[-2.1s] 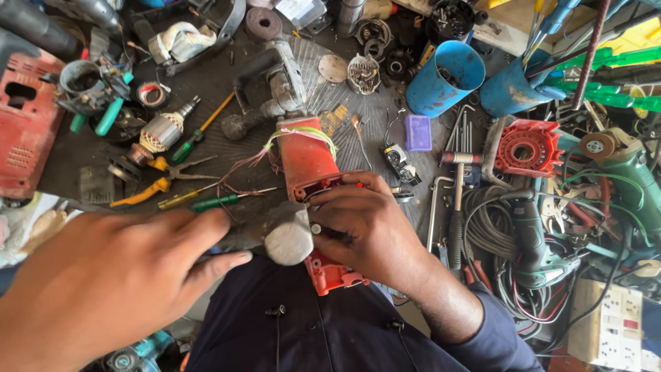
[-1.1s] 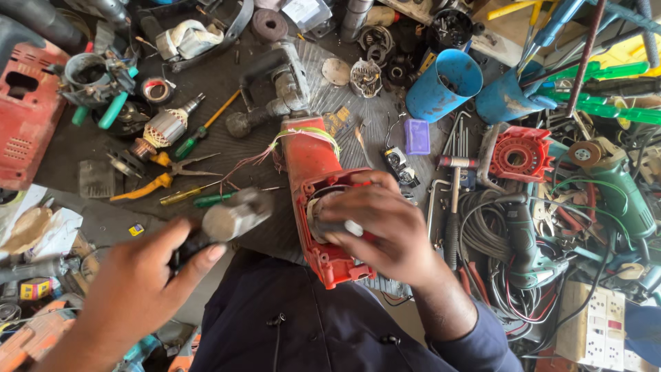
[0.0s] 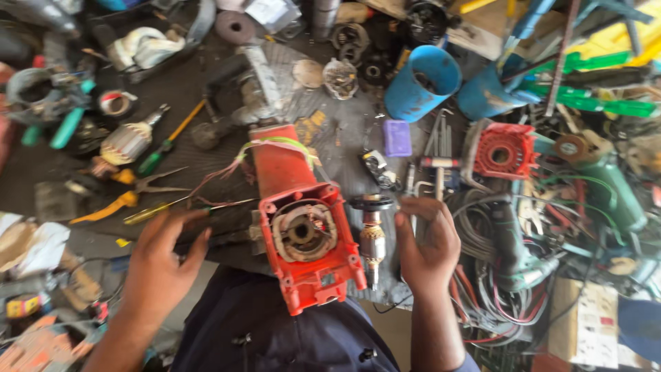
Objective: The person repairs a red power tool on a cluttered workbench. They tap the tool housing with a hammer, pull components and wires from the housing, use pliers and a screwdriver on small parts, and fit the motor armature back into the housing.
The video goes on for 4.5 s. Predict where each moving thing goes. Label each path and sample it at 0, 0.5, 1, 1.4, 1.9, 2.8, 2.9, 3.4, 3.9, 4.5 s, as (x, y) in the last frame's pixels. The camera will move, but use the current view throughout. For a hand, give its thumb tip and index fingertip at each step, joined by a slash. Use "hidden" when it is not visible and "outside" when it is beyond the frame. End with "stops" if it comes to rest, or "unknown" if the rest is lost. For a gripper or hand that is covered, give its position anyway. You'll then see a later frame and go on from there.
hammer with blue-black handle: (219, 238) (148, 244) stops
red power tool body with grey handle: (292, 196) (282, 183) (264, 172) (237, 177) (226, 186) (285, 187) (302, 182) (350, 191) (320, 251) (332, 196)
left hand: (209, 232)/(203, 210) (288, 230)/(288, 204) (243, 245)/(237, 234) (219, 236)/(212, 224) (209, 227)/(205, 215) (260, 257)/(270, 248) (294, 258)/(314, 243) (331, 255)/(334, 242) (375, 209)/(373, 205) (372, 166)/(362, 123)
right hand: (397, 214)/(404, 207) (307, 237)/(313, 216) (329, 262)/(339, 246) (329, 270)/(336, 252) (357, 273)/(365, 261) (338, 298)/(344, 312) (333, 288)/(342, 299) (326, 285)/(344, 287) (332, 271)/(342, 273) (369, 287)/(373, 270)

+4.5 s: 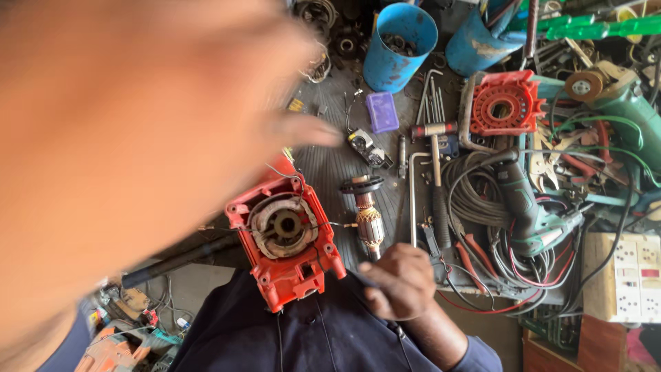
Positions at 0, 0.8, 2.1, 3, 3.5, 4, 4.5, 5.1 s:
small black brush holder: hidden hidden hidden hidden hidden hidden (175, 294) (396, 337)
left hand: (308, 158)/(290, 114) (285, 237)/(264, 181) (30, 187)/(4, 161) (15, 221)/(15, 206) (39, 169)/(56, 175) (59, 166)/(67, 172) (46, 175)/(59, 144) (176, 309)/(196, 276)
right hand: (363, 280)/(362, 262) (371, 214)/(373, 181) (360, 294)/(415, 221) (177, 301)/(204, 260) (183, 277)/(182, 274) (156, 256)/(164, 240) (180, 294)/(177, 274) (407, 369)/(409, 322)

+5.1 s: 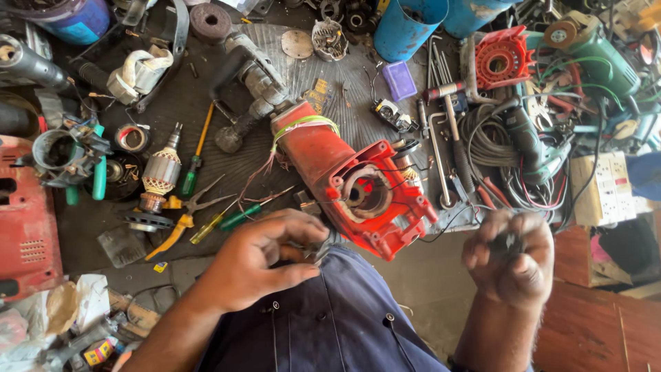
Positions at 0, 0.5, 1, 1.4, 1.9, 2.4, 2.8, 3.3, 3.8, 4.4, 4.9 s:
red power tool body with grey handle: (333, 165) (333, 165) (333, 165) (333, 165) (336, 157) (340, 158) (340, 156) (343, 157) (369, 141) stops
small black brush holder: (506, 246) (485, 170) (449, 160) (444, 158) (437, 152) (441, 150) (441, 150) (438, 150) (430, 169) (416, 169) (419, 161)
small black brush holder: (316, 251) (350, 225) (353, 220) (366, 209) (362, 201) hidden hidden hidden hidden hidden hidden
left hand: (309, 272)/(317, 242) (342, 239)/(343, 218) (351, 235)/(347, 225) (365, 218)/(369, 195) (373, 218)/(370, 174) (357, 216)/(370, 195) (358, 207)/(358, 205) (366, 197)/(364, 190) (430, 198)/(431, 171) (419, 185)/(417, 160) (416, 181)/(413, 160)
right hand: (525, 264)/(514, 232) (491, 182)/(492, 155) (455, 171)/(457, 147) (451, 169)/(449, 145) (445, 162)/(441, 142) (447, 161)/(443, 140) (447, 160)/(446, 138) (444, 160)/(443, 137) (437, 177)/(436, 157) (419, 176)/(425, 145) (430, 171)/(436, 137)

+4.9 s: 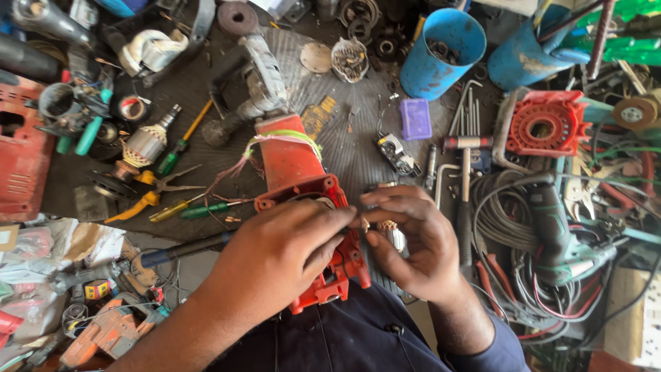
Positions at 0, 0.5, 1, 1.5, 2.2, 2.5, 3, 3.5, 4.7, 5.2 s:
left hand: (337, 244)/(338, 219) (325, 244)/(335, 229) (331, 241)/(326, 231) (325, 249)/(335, 230) (333, 235)/(336, 223) (328, 241)/(337, 224) (332, 231)/(335, 209) (336, 228)/(335, 187) (338, 247)/(334, 221) (344, 246)/(336, 220)
right hand: (374, 236)/(383, 199) (392, 219)/(405, 194) (384, 224)/(385, 211) (382, 220)/(378, 212) (355, 200)/(342, 172) (355, 210)/(331, 164) (350, 217)/(322, 174) (354, 212)/(326, 175) (346, 216)/(326, 175) (344, 221)/(324, 181)

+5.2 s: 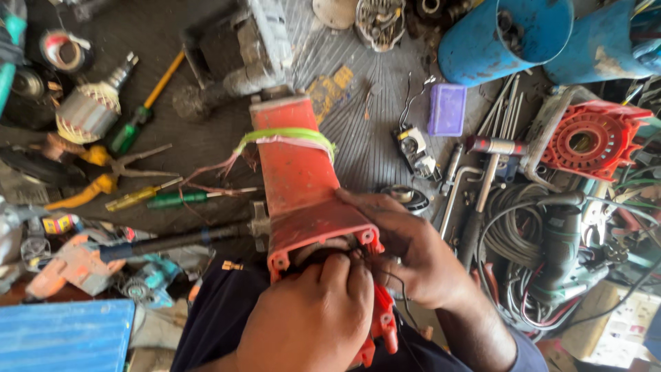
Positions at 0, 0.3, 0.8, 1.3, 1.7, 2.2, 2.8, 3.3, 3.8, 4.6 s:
red power tool body with grey handle: (308, 212) (309, 215) (311, 297) (265, 278) (240, 262) (233, 257) (252, 261) (284, 270) (305, 229) (298, 236)
small black brush holder: hidden hidden (360, 326) hidden hidden hidden hidden hidden (350, 274) (351, 270)
left hand: (356, 298)/(350, 266) (350, 298)/(347, 282) (314, 346)/(335, 311) (294, 318)/(324, 288) (299, 317)/(338, 283) (309, 320)/(356, 295) (319, 321)/(313, 291) (282, 312)/(291, 287) (288, 319)/(288, 295) (224, 297)/(206, 253)
right hand: (359, 267)/(338, 211) (376, 269)/(346, 199) (385, 343)/(405, 263) (367, 347)/(373, 348) (357, 361)/(367, 362) (354, 361)/(365, 363) (364, 368)/(370, 364) outside (348, 310)/(350, 306) (419, 296)/(396, 253)

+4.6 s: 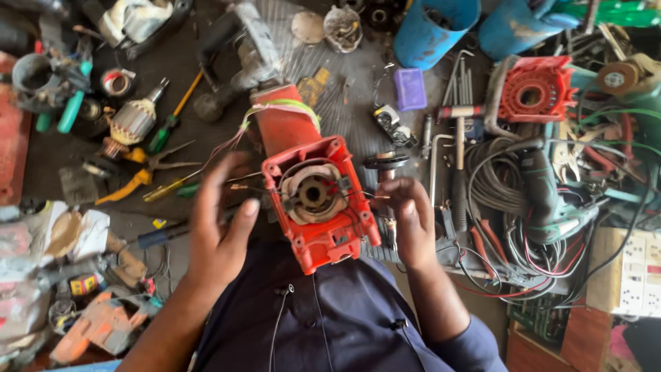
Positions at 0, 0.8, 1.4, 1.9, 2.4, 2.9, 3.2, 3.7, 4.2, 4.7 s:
motor armature with black fan: (386, 181) (386, 181) (386, 181) (390, 195) (407, 260) outside outside outside outside (69, 349)
grey round motor end housing: (44, 81) (44, 81) (44, 81) (44, 81) (44, 81) (44, 81) (44, 81) (44, 81) (44, 81) (37, 58)
left hand: (246, 208)/(230, 173) (262, 176)/(269, 187) (225, 179)/(242, 183) (198, 211)/(201, 214) (100, 286)/(106, 288) (72, 354)/(81, 345) outside outside outside outside
right hand: (410, 207)/(388, 190) (362, 187)/(352, 199) (399, 173)/(388, 182) (393, 195)/(406, 190) (433, 258)/(407, 232) outside/(264, 371) outside (19, 331)/(32, 298) outside (96, 356)/(127, 314)

